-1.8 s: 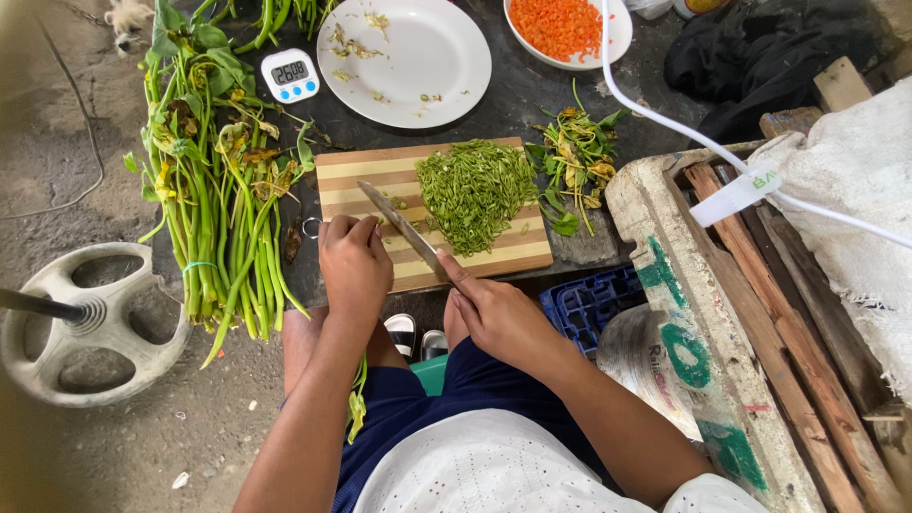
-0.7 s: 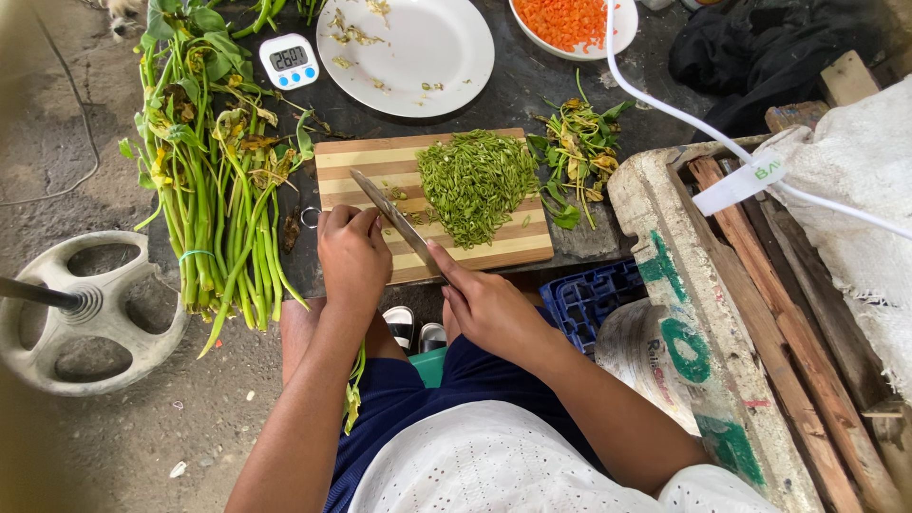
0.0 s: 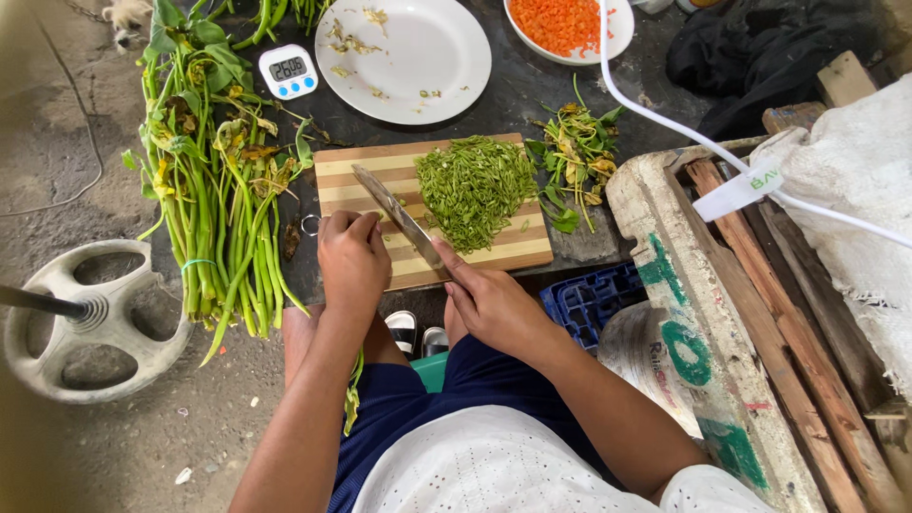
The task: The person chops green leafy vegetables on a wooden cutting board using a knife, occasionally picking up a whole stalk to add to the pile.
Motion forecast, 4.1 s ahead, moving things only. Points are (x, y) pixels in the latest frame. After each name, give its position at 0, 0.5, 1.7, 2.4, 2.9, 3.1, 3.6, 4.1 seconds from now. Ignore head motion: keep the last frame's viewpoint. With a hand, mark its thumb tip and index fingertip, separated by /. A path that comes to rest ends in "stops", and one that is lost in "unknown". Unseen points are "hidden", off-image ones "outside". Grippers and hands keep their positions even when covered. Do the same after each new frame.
right hand: (446, 284)/(433, 226) (451, 300)/(439, 244) (443, 288)/(430, 232) (446, 293)/(432, 239) (449, 291)/(433, 235) (449, 285)/(435, 229) (450, 295)/(437, 240) (448, 292)/(434, 239)

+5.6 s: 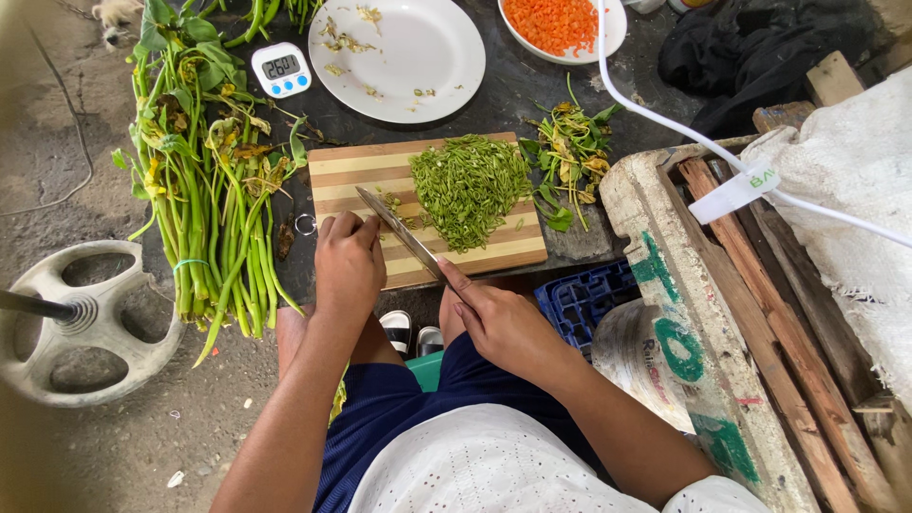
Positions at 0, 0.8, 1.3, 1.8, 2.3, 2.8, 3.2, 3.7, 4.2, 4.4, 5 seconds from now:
kitchen knife: (410, 242) (394, 217) (395, 221) (403, 234) (393, 219) (406, 223) (399, 227) (405, 234) (385, 212) (400, 220) (404, 229)
leafy green vegetable stalks: (339, 396) (341, 393) (341, 395) (340, 398) (338, 395) (349, 384) (345, 392) (346, 393) (351, 383) stops
right hand: (457, 307)/(441, 250) (432, 275)/(419, 218) (437, 284)/(424, 227) (446, 295)/(432, 239) (431, 284)/(419, 229) (445, 283)/(433, 228) (441, 289)/(429, 235) (447, 295)/(434, 239) (428, 275)/(416, 220) (438, 281)/(427, 225) (445, 290)/(433, 234)

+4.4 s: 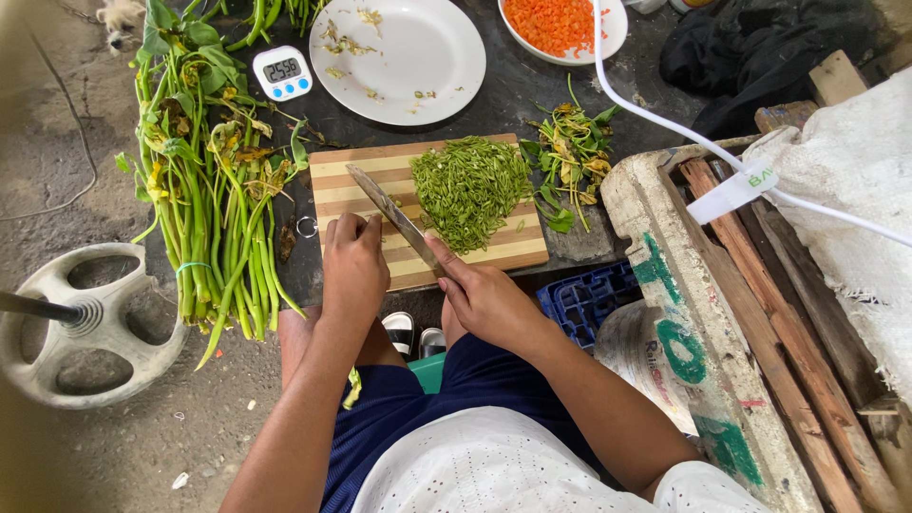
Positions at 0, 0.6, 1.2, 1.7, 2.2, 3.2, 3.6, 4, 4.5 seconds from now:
kitchen knife: (402, 222) (405, 231) (392, 218) (402, 224) (404, 232) (383, 214) (399, 225) (408, 242) (401, 232)
leafy green vegetable stalks: (355, 383) (353, 386) (355, 386) (362, 382) (360, 381) (371, 372) (363, 376) stops
right hand: (440, 283)/(429, 227) (447, 292)/(435, 236) (431, 282)/(420, 225) (443, 284)/(431, 228) (444, 294)/(432, 238) (426, 278)/(412, 223) (439, 285)/(427, 229) (452, 302)/(438, 247) (441, 293)/(428, 239)

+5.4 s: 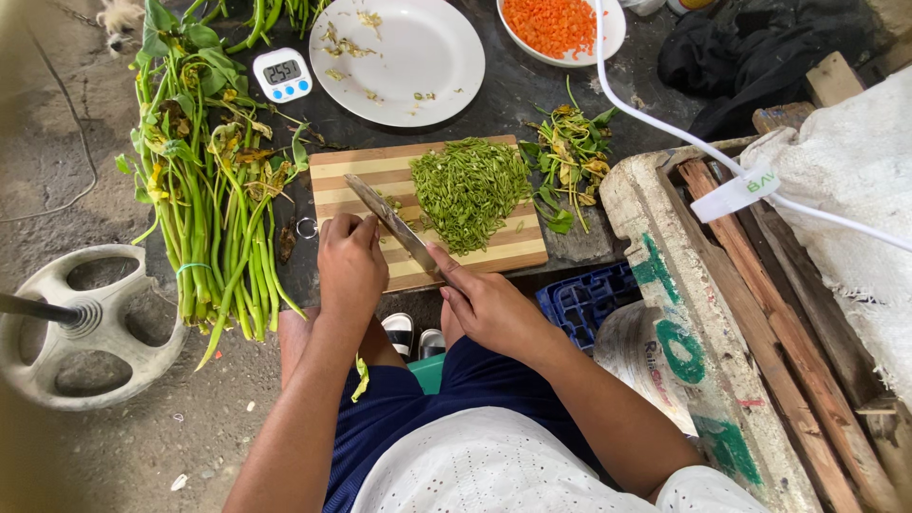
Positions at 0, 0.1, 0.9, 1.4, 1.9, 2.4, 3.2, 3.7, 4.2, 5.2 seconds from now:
kitchen knife: (400, 231) (403, 232) (386, 218) (402, 232) (409, 244) (394, 229) (396, 231) (410, 249) (395, 219) (410, 251)
right hand: (443, 292)/(430, 236) (445, 294)/(432, 236) (426, 282)/(414, 226) (443, 294)/(432, 238) (454, 306)/(440, 250) (436, 294)/(422, 240) (438, 295)/(428, 237) (453, 313)/(438, 257) (426, 278)/(417, 221) (454, 318)/(441, 261)

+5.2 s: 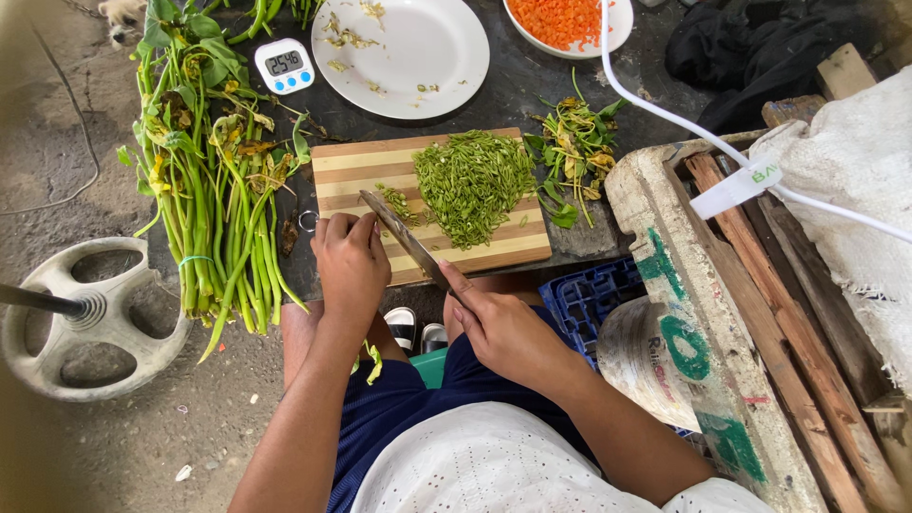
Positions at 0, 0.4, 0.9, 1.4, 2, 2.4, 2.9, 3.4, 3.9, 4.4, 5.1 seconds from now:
kitchen knife: (413, 247) (387, 216) (394, 218) (411, 246) (390, 215) (403, 221) (414, 235) (392, 214) (408, 227) (407, 229) (388, 208)
right hand: (457, 314)/(444, 257) (424, 280)/(415, 223) (434, 286)/(425, 229) (453, 313)/(441, 255) (426, 281)/(418, 223) (440, 287)/(433, 228) (451, 301)/(444, 243) (426, 279)/(419, 220) (443, 291)/(436, 232) (444, 295)/(436, 237) (423, 275)/(417, 216)

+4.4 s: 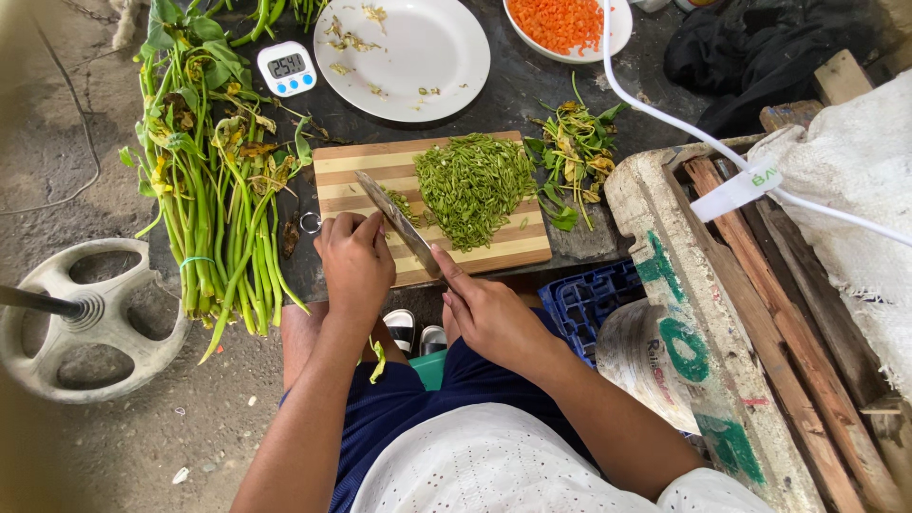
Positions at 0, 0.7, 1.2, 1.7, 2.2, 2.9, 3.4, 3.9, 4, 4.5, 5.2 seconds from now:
kitchen knife: (408, 231) (389, 210) (408, 234) (408, 235) (408, 232) (407, 231) (408, 231) (411, 238) (403, 228) (402, 228) (408, 235)
right hand: (445, 297)/(437, 239) (424, 277)/(417, 218) (447, 299)/(437, 243) (447, 299)/(437, 243) (444, 297)/(436, 239) (444, 292)/(435, 234) (445, 295)/(437, 236) (447, 302)/(439, 246) (441, 294)/(432, 239) (442, 293)/(433, 236) (448, 300)/(439, 243)

